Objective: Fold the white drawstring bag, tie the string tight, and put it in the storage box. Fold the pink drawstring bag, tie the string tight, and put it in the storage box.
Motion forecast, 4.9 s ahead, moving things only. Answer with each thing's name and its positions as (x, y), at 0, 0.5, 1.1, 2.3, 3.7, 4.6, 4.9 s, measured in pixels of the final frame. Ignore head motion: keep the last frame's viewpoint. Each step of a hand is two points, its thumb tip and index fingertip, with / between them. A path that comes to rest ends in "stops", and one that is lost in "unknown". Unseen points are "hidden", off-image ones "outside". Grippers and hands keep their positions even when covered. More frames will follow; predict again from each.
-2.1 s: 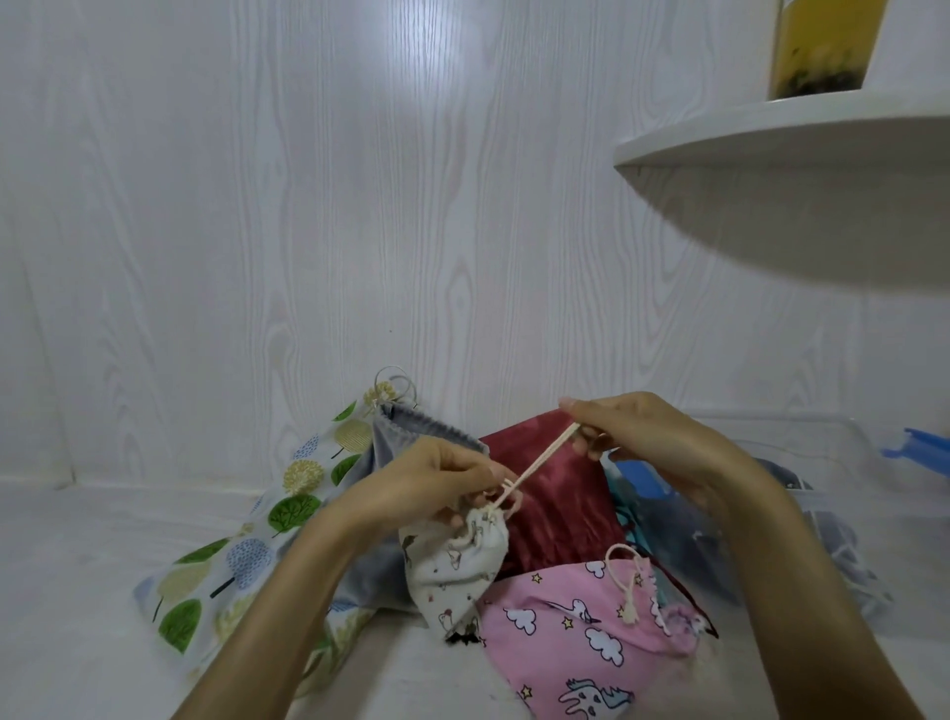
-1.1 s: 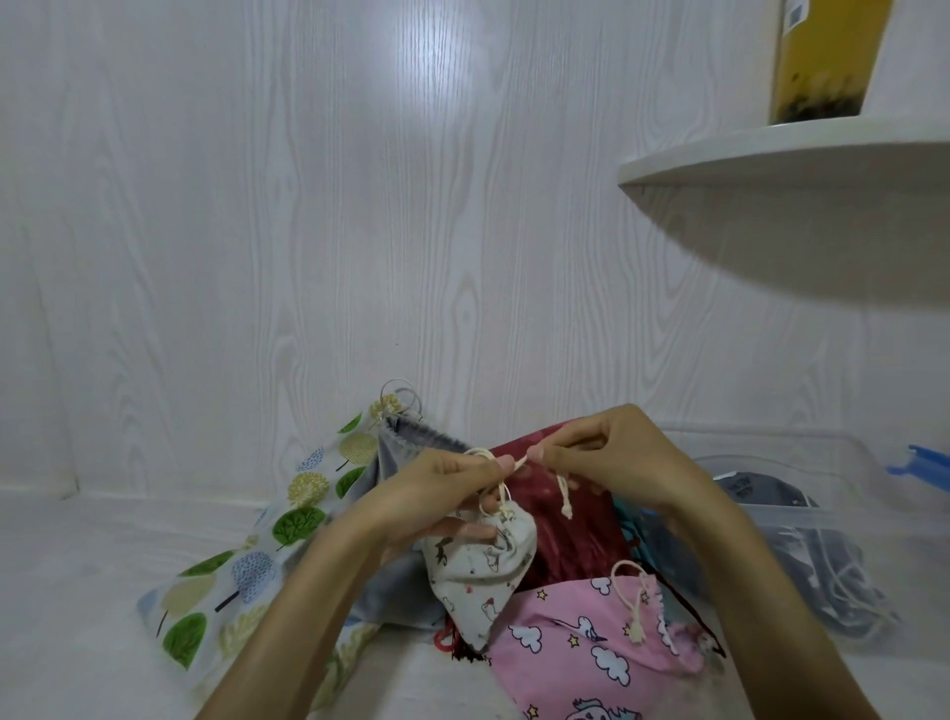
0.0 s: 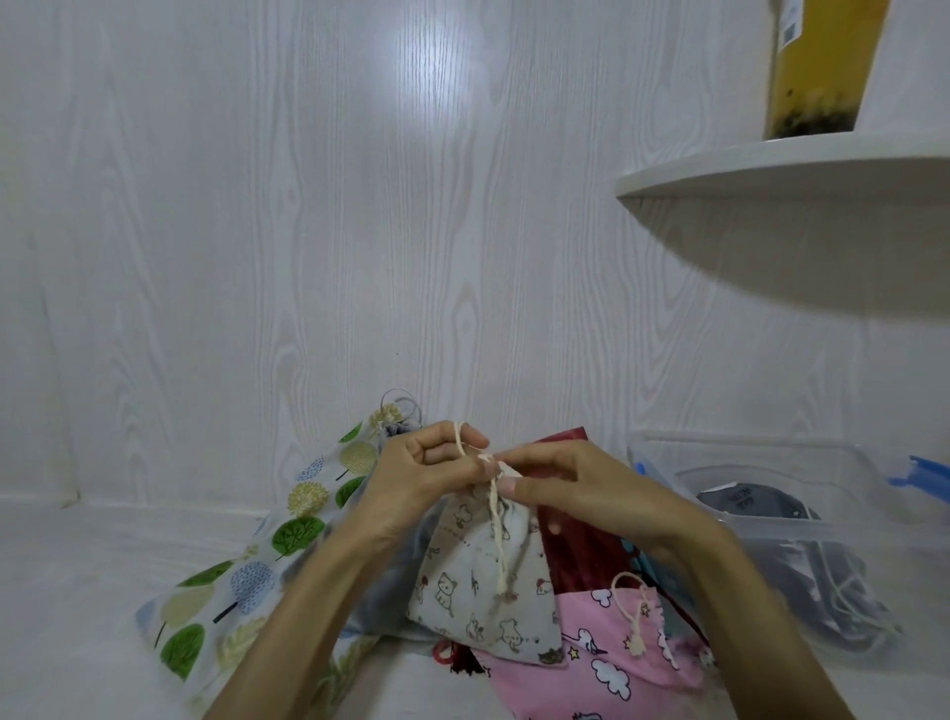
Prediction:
white cat-print drawstring bag: (487, 576) (501, 585) (491, 599) (526, 573) hidden (733, 509) (733, 509)
pink unicorn drawstring bag: (598, 659) (598, 659) (598, 659) (598, 659) (634, 684) (455, 524) (445, 528)
left hand: (498, 474)/(489, 451) (484, 458)/(483, 435) (500, 462)/(488, 452) (472, 558)/(502, 470) (599, 617)/(621, 585) (459, 430)/(469, 441) (447, 452)/(452, 458)
right hand: (493, 484)/(471, 472) (481, 478)/(486, 475) (500, 466)/(494, 461) (526, 499)/(518, 468) (689, 557)/(646, 562) (488, 447)/(483, 455) (510, 488)/(481, 474)

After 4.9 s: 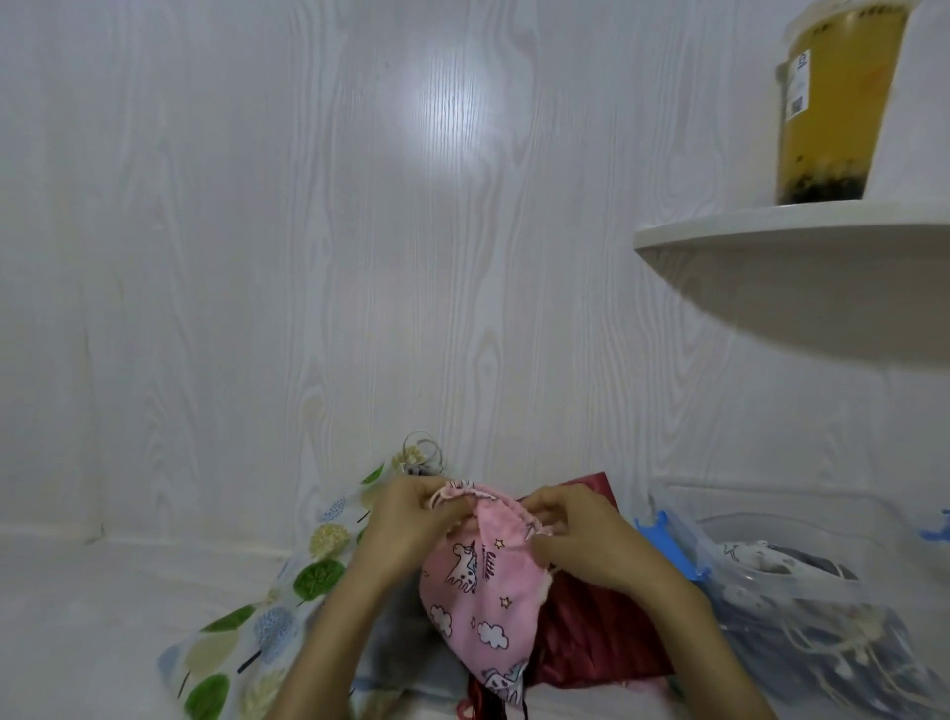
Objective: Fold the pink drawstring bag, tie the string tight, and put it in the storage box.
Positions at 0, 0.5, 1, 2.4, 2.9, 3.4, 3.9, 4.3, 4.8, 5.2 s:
pink unicorn drawstring bag: (485, 591) (465, 604) (463, 545) (465, 594) (460, 604) (460, 612) (454, 607) (458, 637) (473, 652) (477, 637)
left hand: (473, 500)/(477, 506) (426, 522)/(403, 553) (424, 444)/(439, 468) (409, 440)/(433, 464) (427, 491)/(427, 502) (470, 502)/(482, 526) (455, 469)/(474, 474) (507, 513)/(507, 554) (545, 543)/(533, 583) (504, 520)/(511, 545)
right hand: (535, 538)/(506, 522) (519, 527)/(524, 555) (506, 503)/(520, 541) (492, 478)/(514, 449) (481, 514)/(492, 520) (472, 522)/(486, 525) (497, 545)/(494, 548) (526, 524)/(548, 571) (533, 476)/(500, 491) (525, 536)/(516, 552)

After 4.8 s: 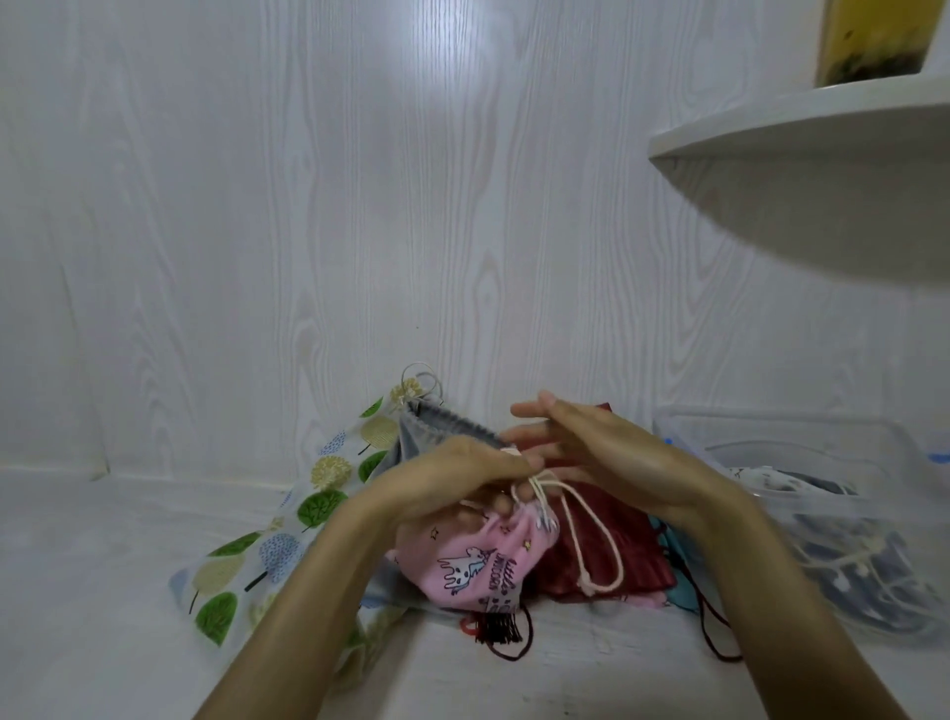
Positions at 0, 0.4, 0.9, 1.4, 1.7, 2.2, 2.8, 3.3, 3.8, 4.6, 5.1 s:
pink unicorn drawstring bag: (472, 561) (476, 549) (466, 541) (482, 567) (488, 562) (488, 565) (513, 543) (514, 554) (527, 558) (506, 561) (489, 532)
left hand: (547, 465)/(535, 502) (504, 443)/(512, 467) (509, 443)/(511, 434) (507, 443)/(513, 432) (500, 431)/(496, 421) (514, 435)/(511, 426) (497, 417)/(497, 422) (505, 430)/(509, 429) (511, 409)/(508, 429) (513, 465)/(522, 436) (456, 393)/(484, 401)
right hand: (536, 398)/(500, 416) (527, 458)/(517, 474) (537, 403)/(518, 452) (499, 458)/(496, 473) (501, 443)/(500, 466) (517, 430)/(507, 433) (525, 396)/(541, 426) (538, 390)/(545, 430) (544, 379)/(550, 426) (543, 379)/(545, 420) (537, 405)/(547, 449)

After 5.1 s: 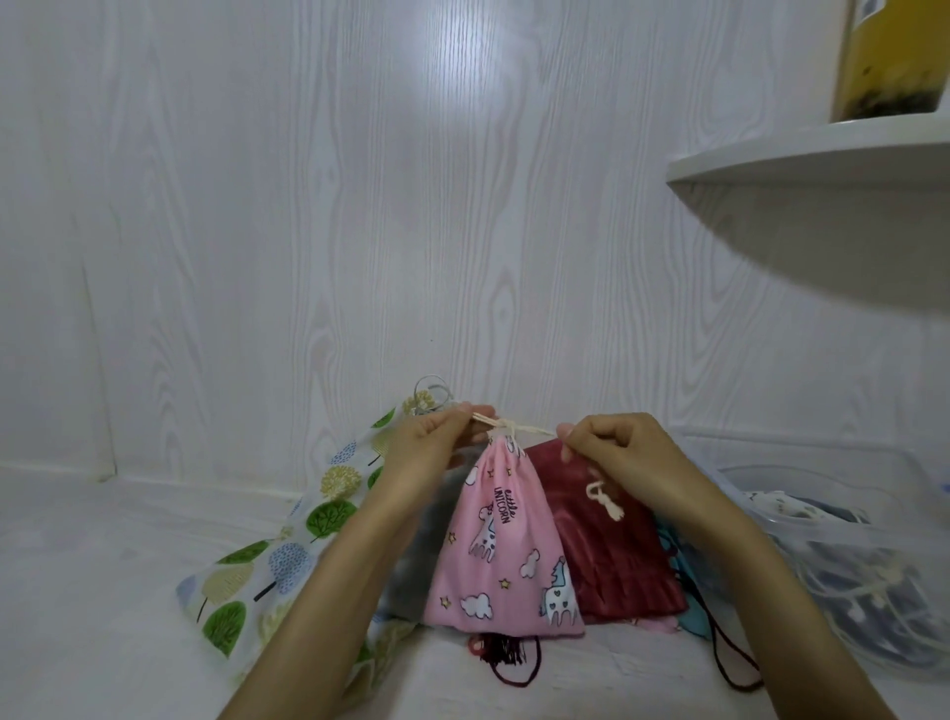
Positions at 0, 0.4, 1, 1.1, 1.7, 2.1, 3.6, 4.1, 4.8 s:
pink unicorn drawstring bag: (503, 549) (503, 559) (503, 607) (510, 618) (516, 595) (514, 579) (511, 581) (510, 571) (514, 572)
left hand: (472, 408)/(499, 417) (462, 404)/(490, 401) (544, 479)/(540, 513) (564, 511)/(562, 546) (546, 456)/(561, 491) (535, 465)/(545, 459) (527, 452)/(520, 434) (506, 454)/(500, 444) (496, 574)/(469, 573)
right hand: (554, 422)/(563, 467) (562, 456)/(579, 499) (580, 421)/(609, 471) (575, 402)/(613, 458) (553, 472)/(555, 499) (592, 496)/(599, 509) (530, 450)/(516, 451) (557, 436)/(553, 446) (553, 439)/(539, 424)

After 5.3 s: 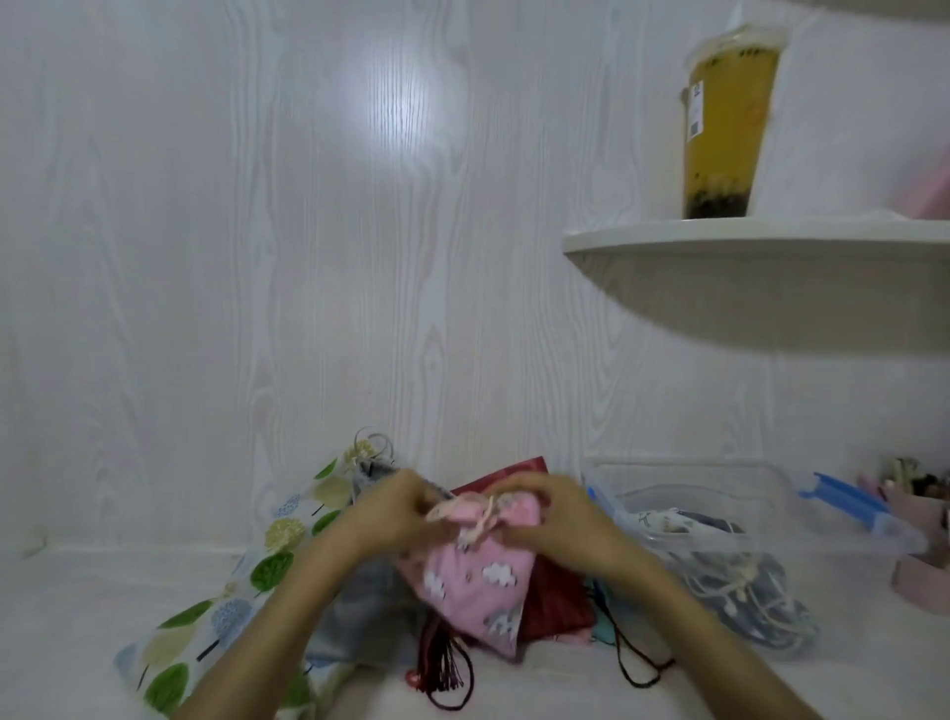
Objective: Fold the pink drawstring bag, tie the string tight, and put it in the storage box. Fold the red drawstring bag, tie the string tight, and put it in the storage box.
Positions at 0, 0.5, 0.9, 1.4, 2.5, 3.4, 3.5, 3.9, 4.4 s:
pink unicorn drawstring bag: (475, 572) (715, 480) (742, 572) stops
red satin drawstring bag: (543, 582) (543, 582) (543, 582) (506, 557) (503, 645) (531, 672) (520, 679) (493, 692) (493, 691)
left hand: (461, 529)/(438, 546) (677, 468)/(674, 480) (659, 500)/(672, 509) (436, 616)/(426, 562) outside/(415, 708) outside outside outside outside
right hand: (500, 536)/(482, 498) (695, 445)/(680, 438) (710, 499)/(704, 511) (519, 570)/(513, 541) (619, 690)/(608, 667) outside outside outside outside

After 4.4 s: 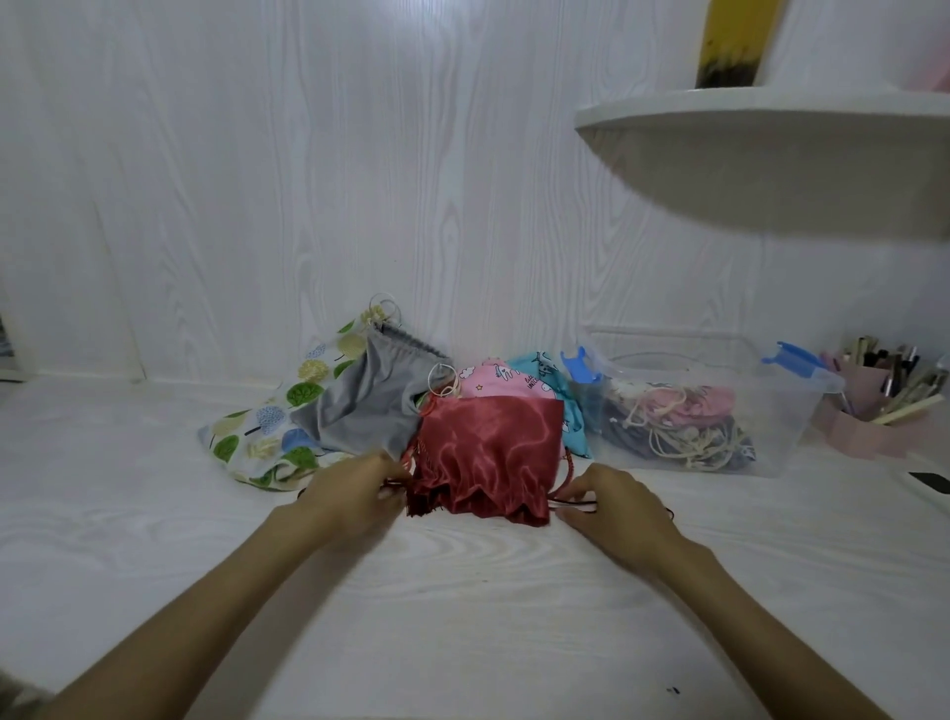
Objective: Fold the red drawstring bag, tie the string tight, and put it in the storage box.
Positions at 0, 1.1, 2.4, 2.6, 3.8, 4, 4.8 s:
red satin drawstring bag: (487, 456) (493, 443) (506, 466) (505, 466) (468, 368) (465, 387) (500, 445)
left hand: (409, 488)/(416, 481) (440, 481)/(443, 458) (464, 465)/(465, 473) (455, 440)/(462, 452) (423, 303)/(440, 306) (430, 326)/(448, 337) (511, 415)/(515, 435)
right hand: (554, 504)/(550, 493) (535, 492)/(528, 479) (517, 483)/(523, 490) (523, 487)/(526, 489) (460, 359)/(454, 352) (449, 391)/(444, 390) (495, 333)/(518, 362)

